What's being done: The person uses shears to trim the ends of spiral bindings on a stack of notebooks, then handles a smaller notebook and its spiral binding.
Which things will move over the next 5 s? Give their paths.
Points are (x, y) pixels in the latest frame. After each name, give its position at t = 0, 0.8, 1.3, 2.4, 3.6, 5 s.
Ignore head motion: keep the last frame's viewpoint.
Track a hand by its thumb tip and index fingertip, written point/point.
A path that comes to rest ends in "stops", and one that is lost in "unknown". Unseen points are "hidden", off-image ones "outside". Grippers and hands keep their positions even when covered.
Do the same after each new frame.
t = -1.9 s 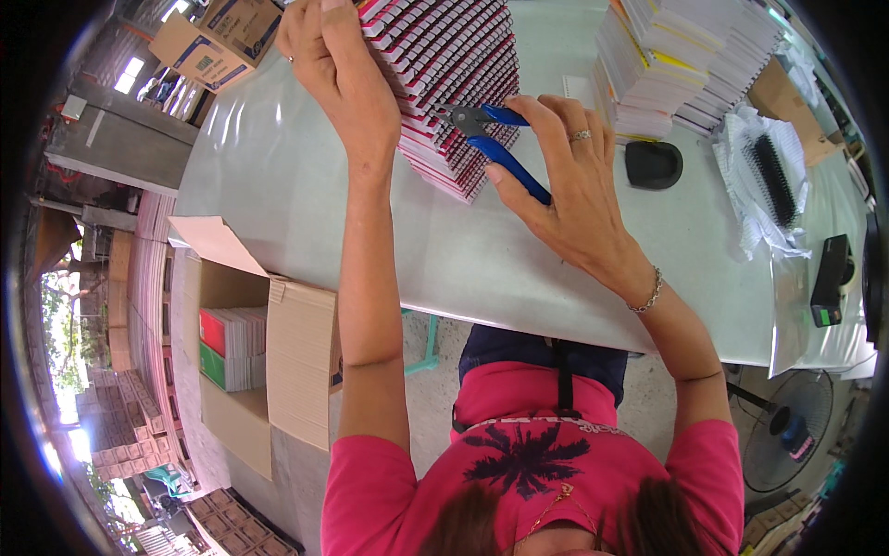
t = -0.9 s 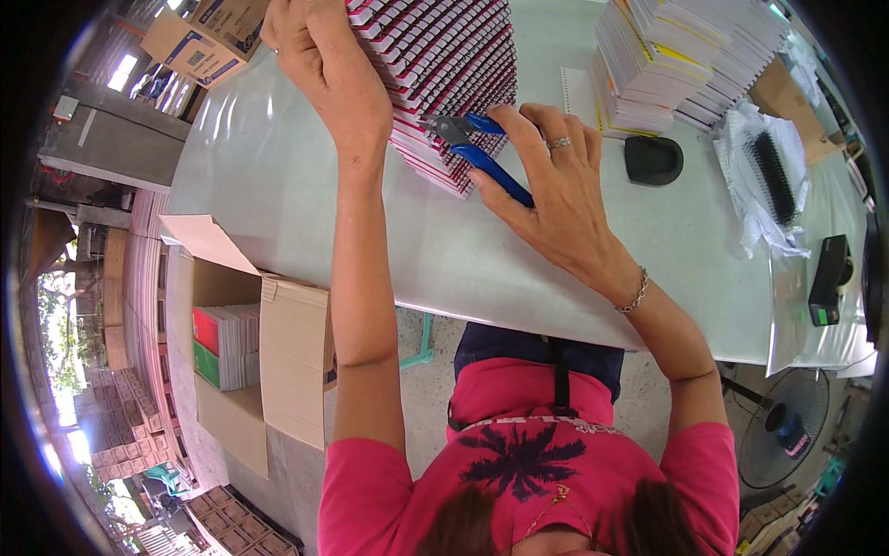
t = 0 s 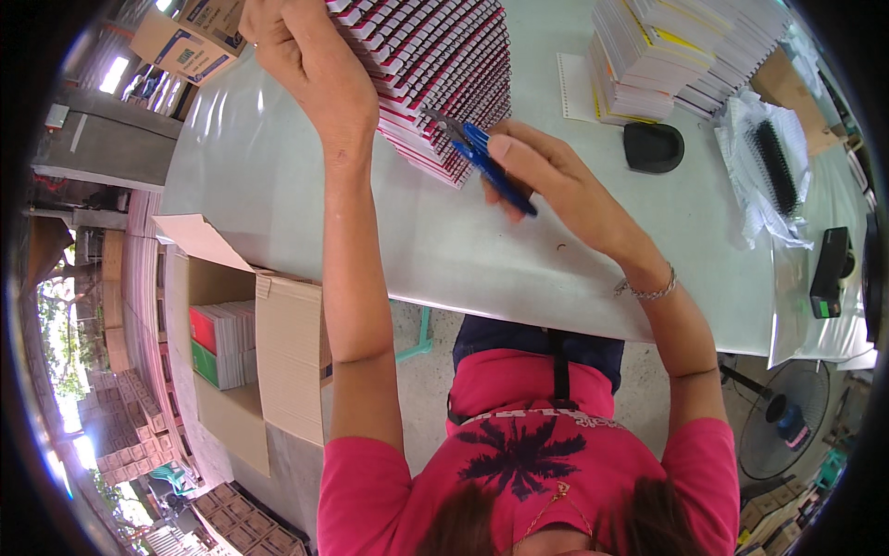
blue-handled shears: (478, 153) (487, 151) (472, 168) (493, 159) (485, 173) (489, 177)
stack of red spiral notebooks: (433, 72) (436, 80) (436, 83) (439, 88) (438, 95) (441, 102)
right hand: (488, 158)/(477, 159) (484, 181)/(495, 131) (478, 186)/(477, 171) (495, 188)/(508, 137) (488, 186)/(489, 171) (491, 200)/(504, 152)

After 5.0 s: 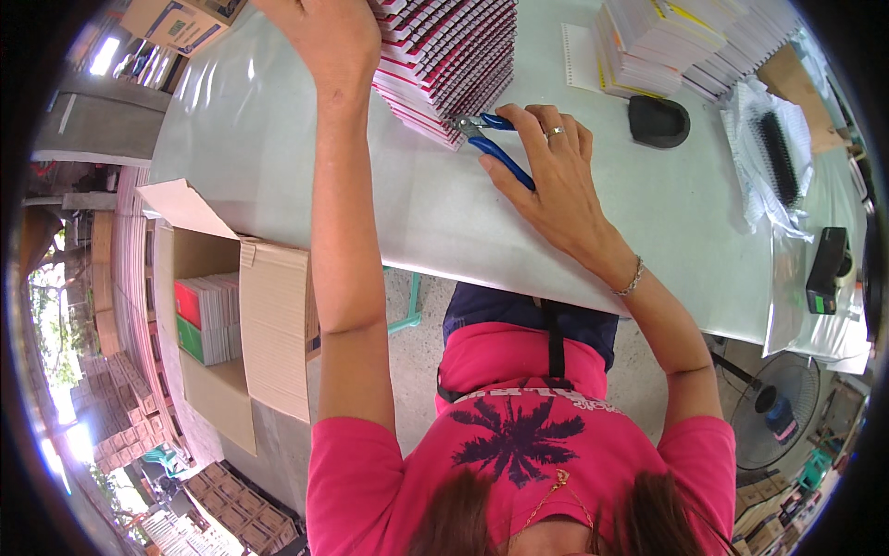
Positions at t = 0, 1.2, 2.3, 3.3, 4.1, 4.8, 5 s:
stack of red spiral notebooks: (442, 53) (443, 63) (442, 70) (439, 73) (441, 76) stops
right hand: (489, 162)/(505, 113) (486, 163)/(503, 119) (484, 170)/(501, 122) (492, 151)/(504, 133) (485, 169)/(501, 127) (489, 166)/(511, 132) (485, 172)/(503, 133)

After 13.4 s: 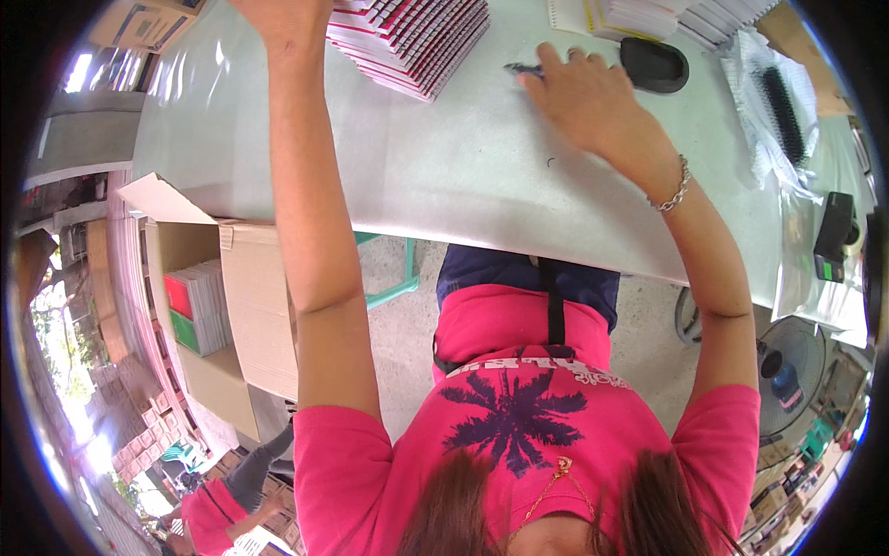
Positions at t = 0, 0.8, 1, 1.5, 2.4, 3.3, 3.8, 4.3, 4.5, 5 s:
blue-handled shears: (535, 72) (580, 52) stops
stack of red spiral notebooks: (407, 31) outside (314, 6) outside (315, 11) outside outside outside (318, 59) (312, 40)
right hand: (521, 83)/(550, 66) outside outside outside/(398, 2) (484, 19)/(487, 1) unknown

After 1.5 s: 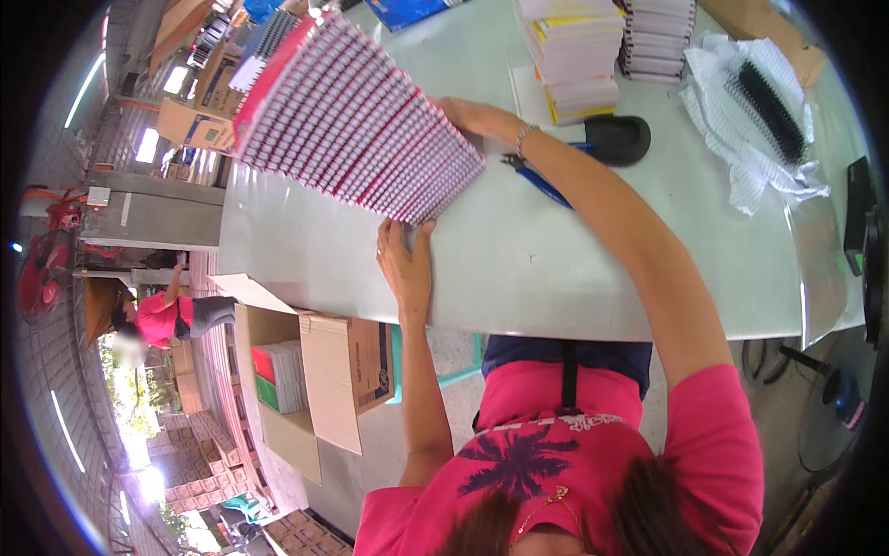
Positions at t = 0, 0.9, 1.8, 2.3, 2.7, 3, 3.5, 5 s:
stack of red spiral notebooks: (354, 132) (353, 141) (354, 135) (346, 149) (343, 150) (363, 184) (352, 173) (314, 131)
left hand: (429, 226)/(401, 218) (360, 183)/(367, 168) (346, 204)/(373, 178) (370, 183)/(379, 154) (380, 160)/(389, 138) (363, 202)/(372, 188) (474, 224)/(419, 216) (239, 243)/(243, 206)
right hand: (409, 101)/(417, 123) (466, 143)/(471, 120) (394, 17)/(360, 26) (382, 60)/(352, 46) (394, 76)/(356, 61) (413, 51)/(393, 58) (400, 124)/(416, 151) (359, 180)/(340, 87)

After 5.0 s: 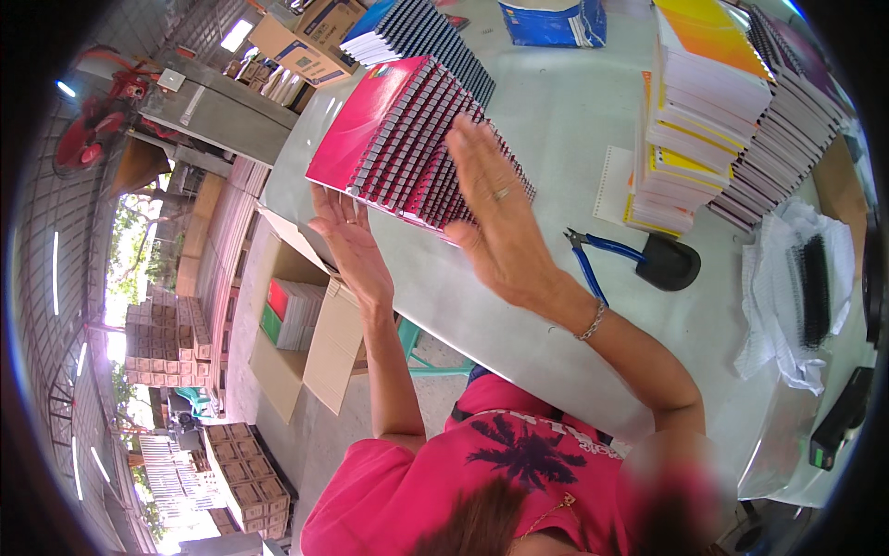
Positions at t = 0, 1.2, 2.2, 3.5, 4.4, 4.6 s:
stack of red spiral notebooks: (414, 150) (422, 150) (458, 91) (462, 52) (439, 111) (439, 111)
yellow-orange unbound notebook: (708, 33) (708, 33) (708, 33) (708, 33) (723, 41) (623, 234)
left hand: (309, 223)/(319, 175) (443, 254)/(421, 220) (496, 189)/(458, 156) (464, 138)/(416, 127) (447, 143)/(420, 114) (532, 255)/(511, 194)
right hand: (441, 224)/(456, 133) (453, 249)/(501, 181) (502, 185)/(537, 129) (495, 107)/(488, 70) (741, 20)/(762, 9) (654, 256)/(667, 211)

